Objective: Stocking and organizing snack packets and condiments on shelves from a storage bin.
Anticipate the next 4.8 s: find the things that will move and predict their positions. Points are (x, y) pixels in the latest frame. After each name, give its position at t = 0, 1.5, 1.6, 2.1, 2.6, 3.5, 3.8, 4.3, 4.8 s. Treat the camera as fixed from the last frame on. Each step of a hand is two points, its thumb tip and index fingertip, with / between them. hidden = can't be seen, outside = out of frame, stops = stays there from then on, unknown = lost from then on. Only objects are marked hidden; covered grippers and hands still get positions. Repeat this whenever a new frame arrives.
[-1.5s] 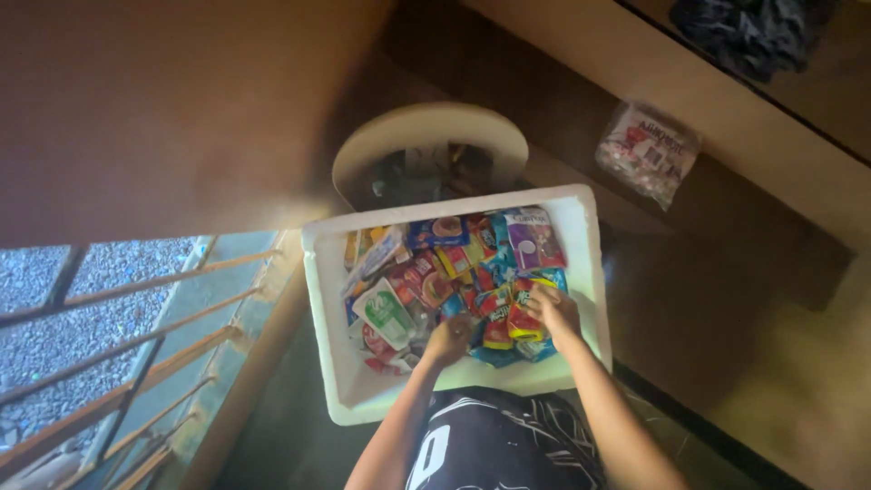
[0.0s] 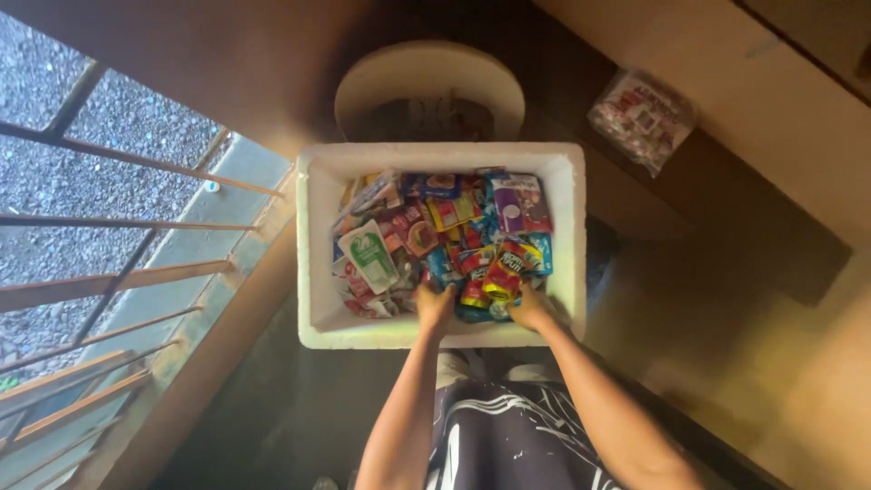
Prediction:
large blue Bear Brand milk pouch: (476, 310) (630, 279) (713, 283) hidden hidden hidden hidden hidden hidden
left hand: (455, 282)/(442, 277) (656, 252)/(610, 270) (846, 296)/(719, 304) unknown
right hand: (505, 304)/(518, 288) (627, 310)/(593, 283) (654, 294)/(622, 275) unknown

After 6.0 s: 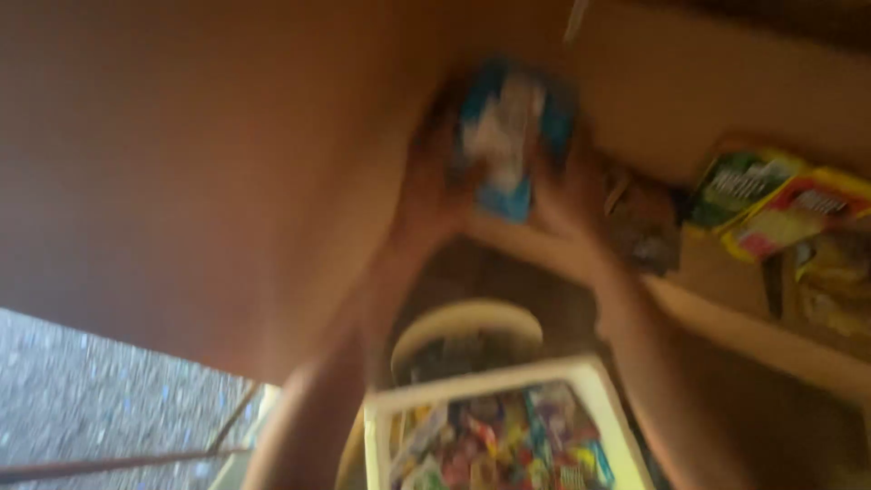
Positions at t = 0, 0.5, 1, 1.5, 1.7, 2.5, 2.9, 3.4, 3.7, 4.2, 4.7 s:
large blue Bear Brand milk pouch: (506, 136) (488, 108) (483, 113) (489, 105) (485, 113) (493, 101) (481, 95) stops
red and yellow Datu Puti pouch: hidden hidden hidden (585, 466) (585, 466) (585, 466) (585, 466) (585, 466) outside (566, 485) (566, 485)
left hand: (493, 149)/(470, 90) (502, 128)/(483, 76) (499, 149)/(479, 105) (499, 171)/(476, 114) (494, 202)/(480, 133) (499, 180)/(487, 109) (495, 225)/(474, 177) outside outside outside outside
right hand: (527, 141)/(548, 117) (511, 118)/(513, 97) (508, 121)/(503, 101) (521, 170)/(534, 138) (513, 199)/(530, 153) (504, 173)/(525, 116) (520, 248)/(540, 211) outside/(598, 472) outside/(606, 487) outside outside/(629, 473)

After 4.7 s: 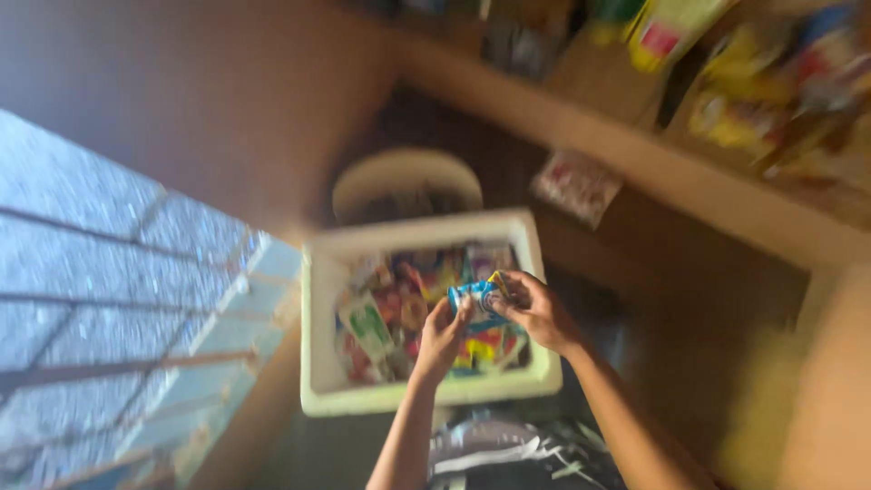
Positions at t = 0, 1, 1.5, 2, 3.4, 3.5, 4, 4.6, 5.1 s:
small blue Bear Brand milk sachet: (475, 299) hidden hidden hidden outside outside outside hidden hidden

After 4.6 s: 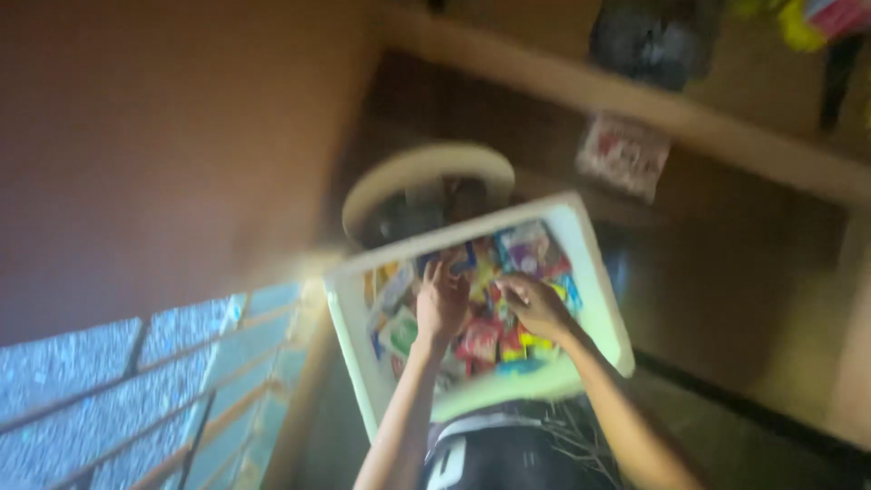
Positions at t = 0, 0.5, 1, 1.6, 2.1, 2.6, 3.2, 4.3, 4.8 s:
small blue Bear Brand milk sachet: (566, 293) (566, 293) (566, 293) (574, 359) outside outside hidden hidden outside
red and yellow Datu Puti pouch: (545, 336) (544, 339) (508, 366) (487, 366) stops
left hand: (462, 278)/(458, 253) (506, 368)/(503, 359) (519, 369)/(509, 364) (526, 381)/(517, 365) (558, 375)/(563, 365) outside unknown
right hand: (505, 290)/(499, 280) (550, 360)/(557, 342) (522, 388)/(522, 368) (548, 337)/(553, 341) (591, 423)/(575, 400) outside/(788, 481) unknown

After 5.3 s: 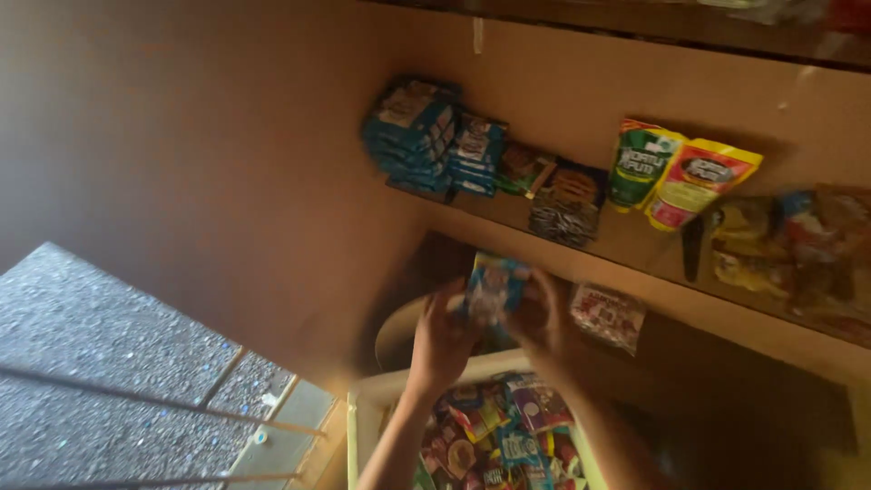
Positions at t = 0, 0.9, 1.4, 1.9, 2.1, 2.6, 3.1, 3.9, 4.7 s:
small blue Bear Brand milk sachet: (495, 293) (467, 141) (480, 146) stops
small blue Bear Brand milk sachet: (520, 448) (520, 448) (520, 448) (520, 448) (520, 448) (496, 450) (515, 477) outside hidden
left hand: (482, 313)/(464, 285) (473, 179)/(464, 137) (473, 226)/(471, 191) outside/(460, 486) outside (493, 474)/(490, 482) outside outside unknown
right hand: (502, 318)/(527, 269) (478, 148)/(469, 120) (488, 245)/(485, 228) outside/(505, 481) outside/(529, 477) (509, 465)/(524, 451) outside/(531, 488) outside unknown

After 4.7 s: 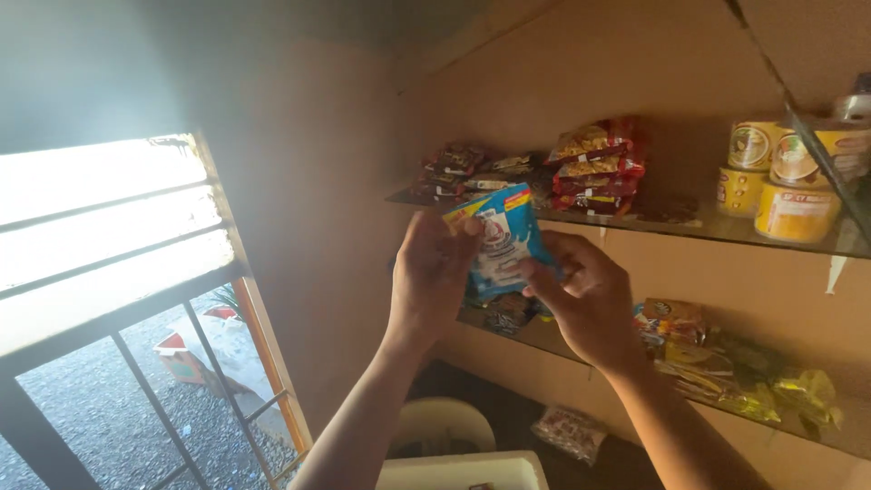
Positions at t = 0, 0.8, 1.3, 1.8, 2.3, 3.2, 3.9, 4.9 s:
small blue Bear Brand milk sachet: (498, 242) (526, 253) (471, 332) (452, 317) (460, 274) (451, 281) hidden hidden
small blue Bear Brand milk sachet: hidden hidden hidden hidden hidden (441, 425) hidden outside
left hand: (480, 224)/(473, 214) (485, 240)/(493, 236) (463, 346)/(472, 337) (451, 351)/(448, 324) (470, 318)/(468, 283) (448, 369)/(443, 356) outside outside
right hand: (528, 270)/(528, 243) (546, 286)/(550, 262) (493, 342)/(502, 312) (474, 343)/(488, 317) (469, 276)/(468, 272) (449, 360)/(451, 354) outside outside

